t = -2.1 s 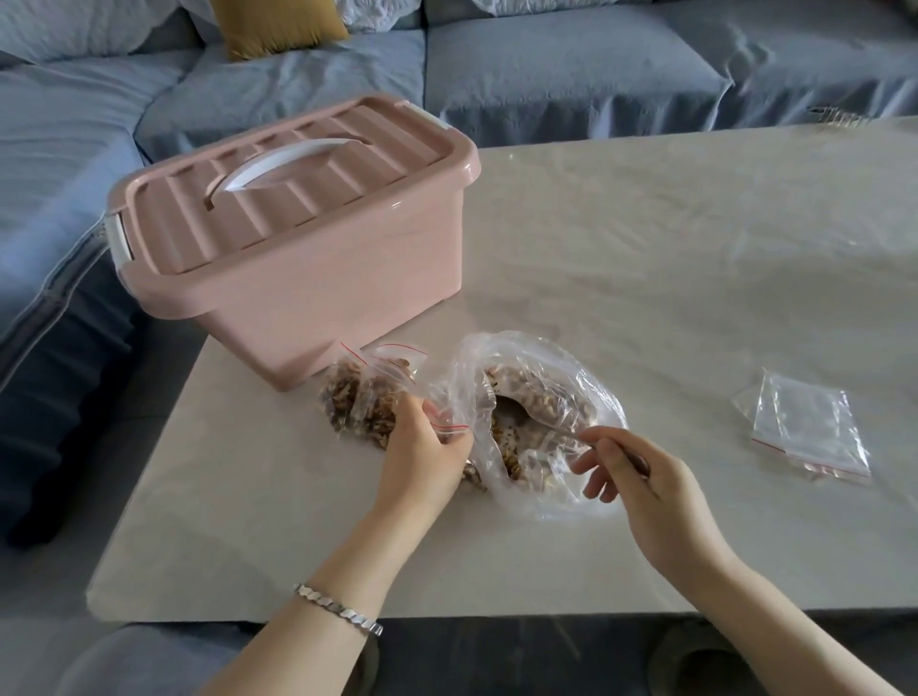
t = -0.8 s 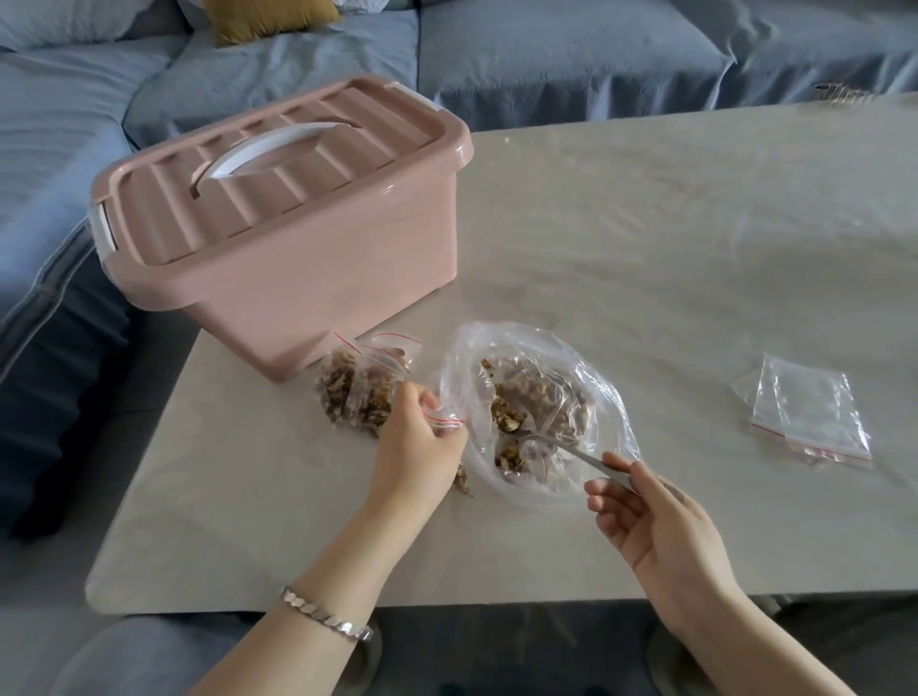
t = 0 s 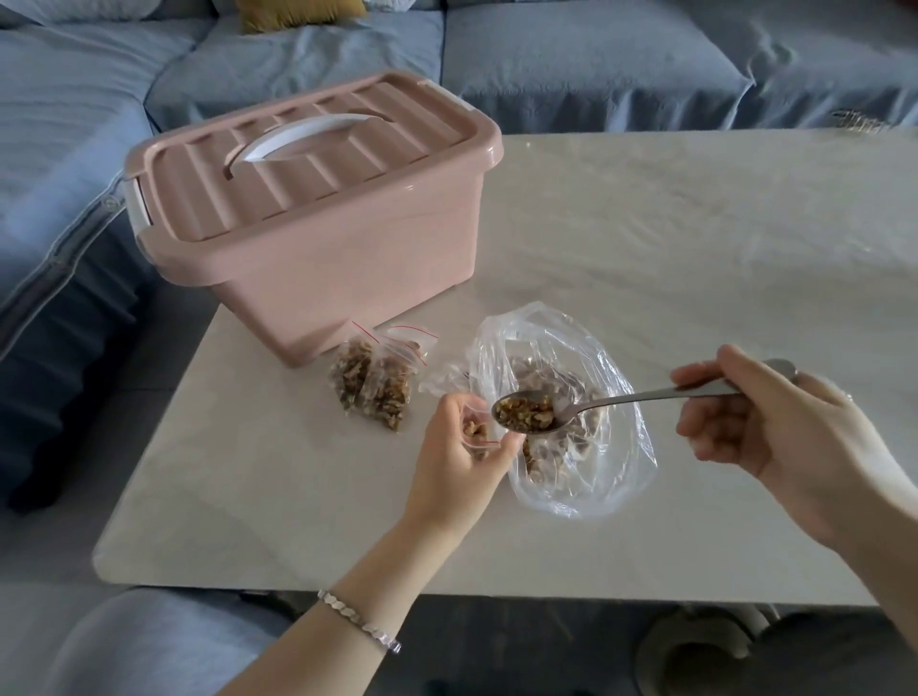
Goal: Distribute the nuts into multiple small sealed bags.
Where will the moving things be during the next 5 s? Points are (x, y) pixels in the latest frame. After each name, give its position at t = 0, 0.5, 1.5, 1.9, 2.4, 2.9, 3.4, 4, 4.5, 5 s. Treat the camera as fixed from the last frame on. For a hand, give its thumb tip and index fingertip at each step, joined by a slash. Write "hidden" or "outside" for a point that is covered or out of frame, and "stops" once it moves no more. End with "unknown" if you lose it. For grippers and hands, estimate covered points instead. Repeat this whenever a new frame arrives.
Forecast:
metal spoon: (631, 397) (537, 418) (596, 459) (592, 466) (631, 485) (690, 402) (600, 379) (628, 437) (605, 397) (597, 417)
large clear plastic bag of nuts: (559, 412) (559, 412) (559, 412) (570, 405) (571, 421) (571, 421) (571, 421) (563, 412) (572, 395) (571, 388)
small red-striped zip bag: (478, 433) (489, 443) (503, 452) (499, 458) (475, 427) (492, 429) (482, 439) (452, 419) (461, 403) (479, 407)
left hand: (521, 431)/(493, 409) (525, 437)/(496, 417) (510, 439)/(492, 425) (518, 425)/(499, 413) (494, 416)/(476, 409) (510, 431)/(492, 418) (506, 437)/(479, 424) (458, 412)/(438, 397) (471, 398)/(449, 388) (491, 385)/(473, 372)
right hand: (716, 343)/(673, 380) (561, 401)/(537, 420) (626, 484)/(596, 488) (623, 479)/(590, 496) (679, 478)/(638, 485) (781, 371)/(734, 399) (641, 341)/(605, 381) (645, 462)/(619, 466) (621, 415)/(597, 411) (580, 409)/(550, 407)

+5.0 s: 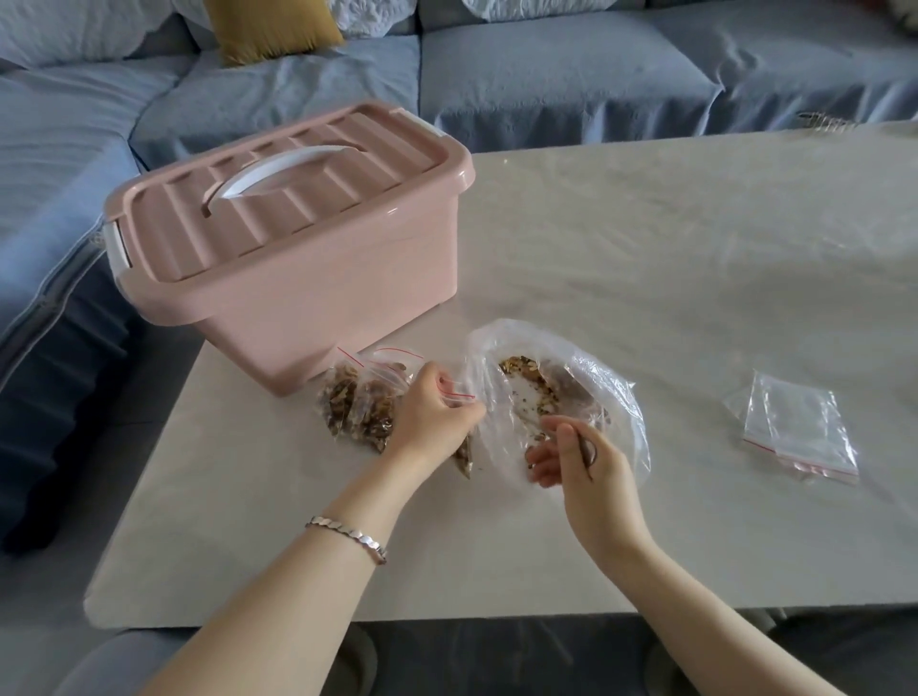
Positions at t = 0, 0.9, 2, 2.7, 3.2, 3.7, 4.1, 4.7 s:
metal spoon: (577, 431) (647, 424) (614, 454) (607, 460) (615, 458) stops
small red-striped zip bag: (462, 428) (466, 450) (441, 443) (349, 413) (332, 441) stops
small red-striped zip bag: (798, 423) (798, 423) (798, 423) (798, 423) (810, 413) (812, 416) (774, 389) (531, 456)
left hand: (476, 403)/(456, 392) (507, 449)/(479, 442) (478, 430)/(445, 429) (371, 400)/(326, 388) (512, 432)/(513, 417) (528, 455)/(538, 455) (594, 449)/(559, 378) (510, 455)/(505, 492)
right hand: (563, 423)/(533, 423) (741, 385)/(688, 417) (656, 482)/(615, 462) (640, 489)/(623, 475) (783, 452)/(784, 429) (829, 475)/(804, 450) (719, 416)/(712, 392) (538, 460)/(524, 458)

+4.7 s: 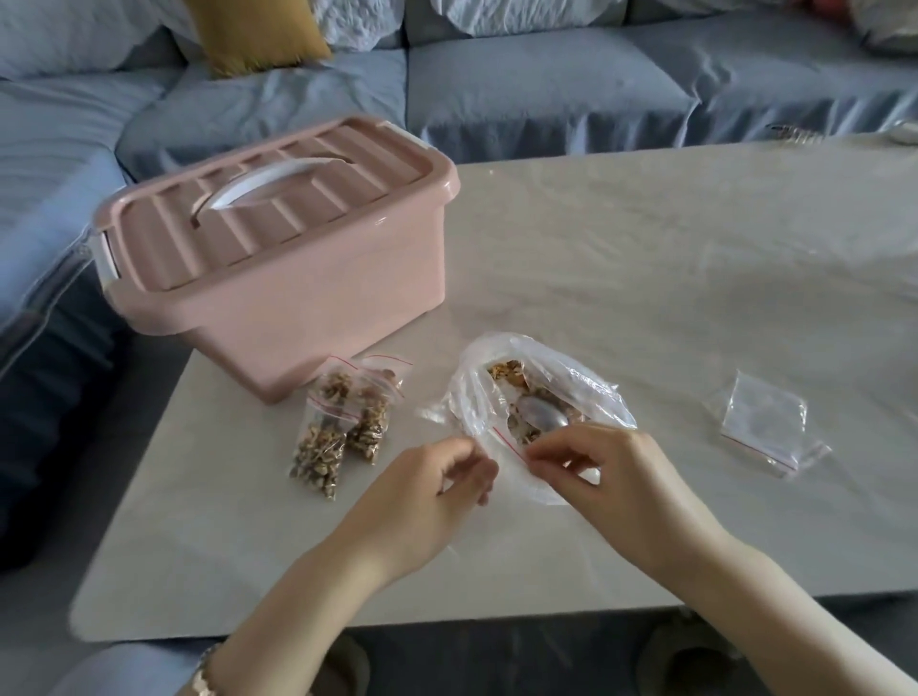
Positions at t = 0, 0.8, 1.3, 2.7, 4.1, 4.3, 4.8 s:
metal spoon: (552, 420) (552, 420) (552, 420) (552, 420) (552, 420) (552, 420) (594, 442)
small red-striped zip bag: (505, 448) (496, 471) (488, 461) (505, 325) (563, 260) (517, 315) (491, 368)
left hand: (496, 456)/(492, 492) (514, 464)/(532, 472) (514, 468)/(535, 474) (516, 378)/(494, 389) (532, 350)/(516, 336) (519, 357)/(486, 350) (491, 394)/(471, 386)
right hand: (523, 461)/(509, 459) (504, 477)/(523, 470) (496, 492)/(521, 481) (539, 377)/(543, 368) (553, 394)/(479, 339) (571, 385)/(542, 372) (639, 453)/(614, 443)

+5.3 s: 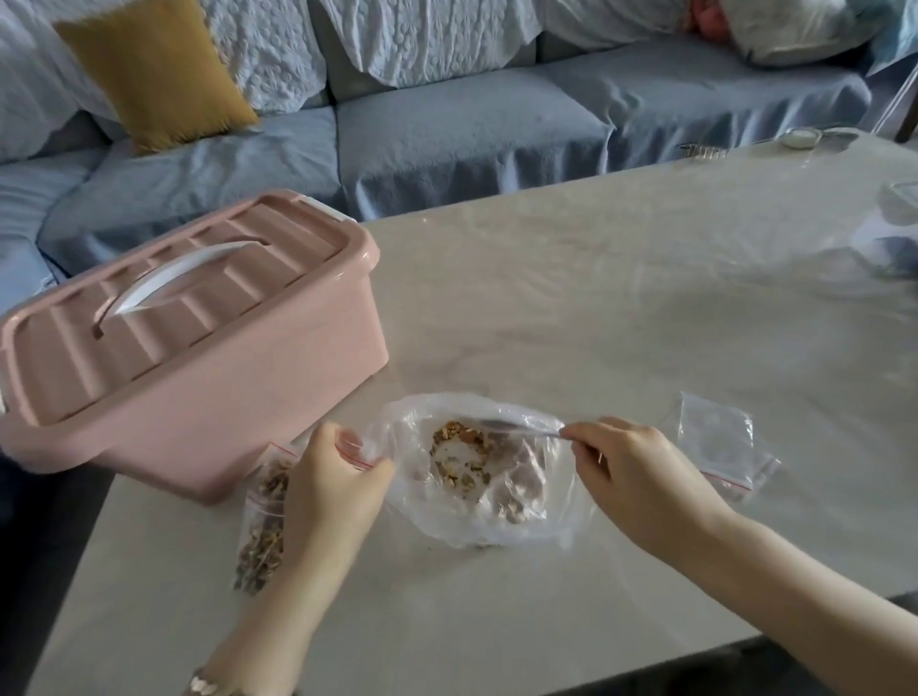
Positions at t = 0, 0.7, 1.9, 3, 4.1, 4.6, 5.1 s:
metal spoon: (545, 433) (603, 411) (564, 448) (592, 440) (555, 427) (560, 459) (543, 491)
large clear plastic bag of nuts: (485, 468) (515, 447) (477, 448) (488, 503) (483, 490) (471, 497) (472, 507)
small red-striped zip bag: (356, 452) (401, 387) (367, 384) (411, 522) (448, 517) (422, 541) (414, 526)
left hand: (384, 452)/(365, 442) (413, 393)/(407, 386) (386, 394)/(378, 388) (417, 528)/(416, 540) (453, 509)/(438, 527) (436, 549)/(419, 552) (443, 523)/(426, 524)
right hand: (575, 433)/(554, 429) (647, 412)/(630, 412) (592, 422)/(579, 440) (641, 438)/(621, 439) (601, 414)/(579, 419) (609, 449)/(591, 460) (592, 482)/(583, 493)

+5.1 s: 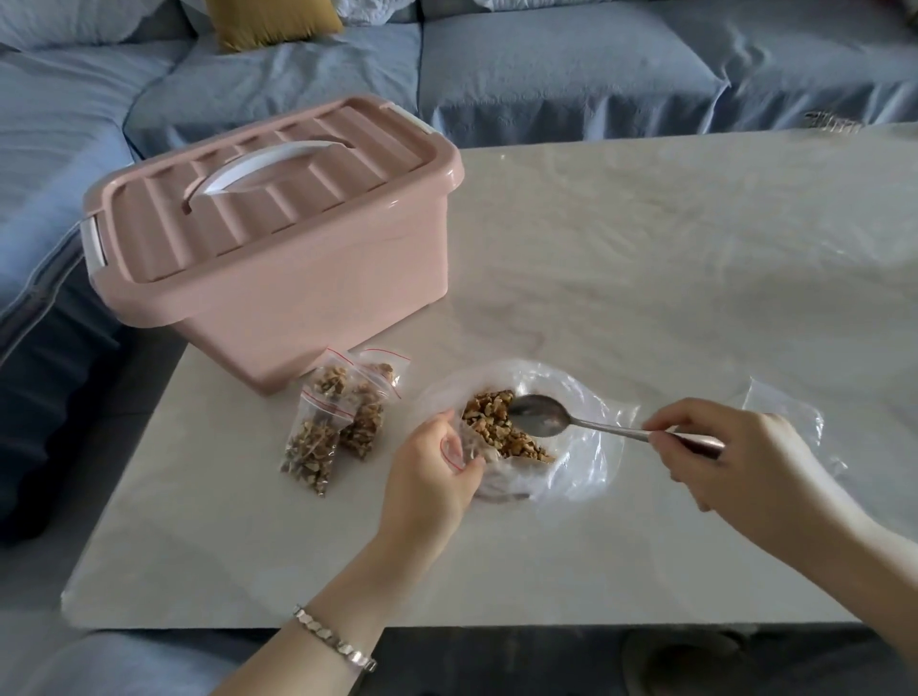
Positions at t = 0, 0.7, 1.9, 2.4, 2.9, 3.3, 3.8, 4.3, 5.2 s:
metal spoon: (610, 429) (622, 456) (615, 460) (679, 377) (625, 354) (565, 352) (555, 353) (636, 392) (628, 431)
small red-striped zip bag: (455, 449) (468, 438) (437, 420) (495, 396) (502, 406) (505, 435) (494, 421) (449, 429) (492, 457)
left hand: (482, 452)/(467, 449) (471, 451)/(473, 441) (462, 427)/(446, 415) (555, 416)/(510, 380) (561, 433)/(511, 389) (548, 470)/(499, 403) (520, 414)/(495, 388) (482, 420)/(466, 411) (517, 462)/(501, 445)
right hand: (650, 437)/(641, 445) (643, 452)/(633, 470) (652, 440)/(628, 458) (741, 334)/(705, 368) (662, 291)/(644, 335) (574, 286)/(563, 341) (563, 302)/(557, 349) (660, 373)/(642, 393) (659, 439)/(624, 442)

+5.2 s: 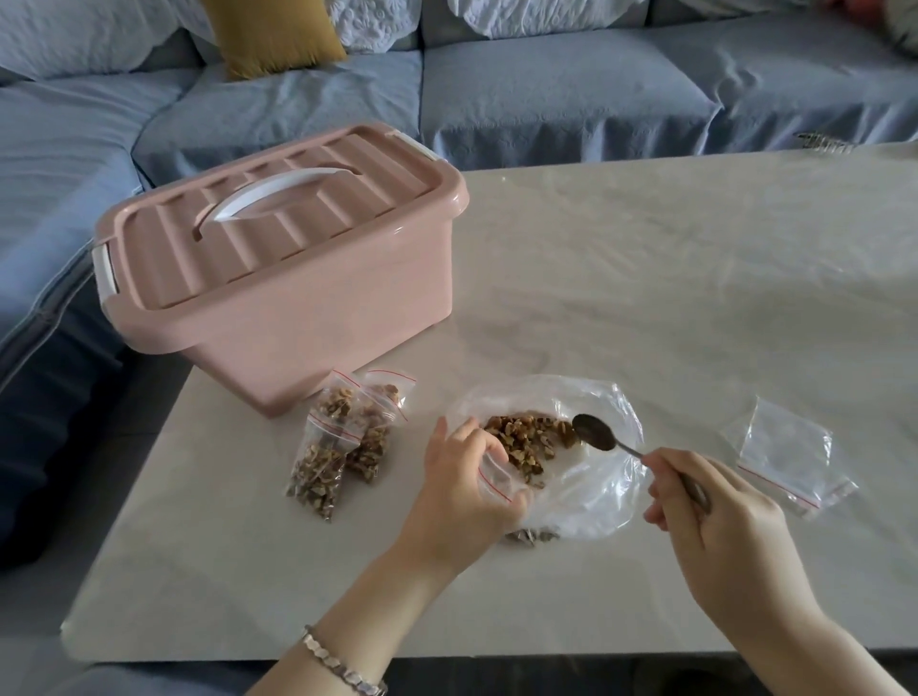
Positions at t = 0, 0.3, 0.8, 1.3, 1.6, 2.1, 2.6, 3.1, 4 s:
metal spoon: (638, 455) (647, 452) (649, 465) (648, 472) (631, 476) (634, 462) (589, 466) (645, 455) (651, 417)
small red-striped zip bag: (501, 481) (520, 501) (516, 509) (511, 513) (511, 513) (507, 515) (506, 506) (468, 441) (469, 469)
left hand: (526, 486)/(510, 468) (546, 498)/(527, 474) (545, 511)/(527, 488) (538, 520)/(519, 492) (536, 519)/(521, 496) (542, 523)/(522, 500) (542, 522)/(519, 495) (513, 438)/(483, 424) (506, 453)/(476, 449)
right hand: (671, 464)/(634, 466) (680, 464)/(648, 459) (691, 454)/(662, 468) (702, 473)/(656, 478) (666, 475)/(630, 486) (675, 444)/(648, 462) (621, 452)/(594, 466) (709, 436)/(675, 451) (693, 370)/(666, 414)

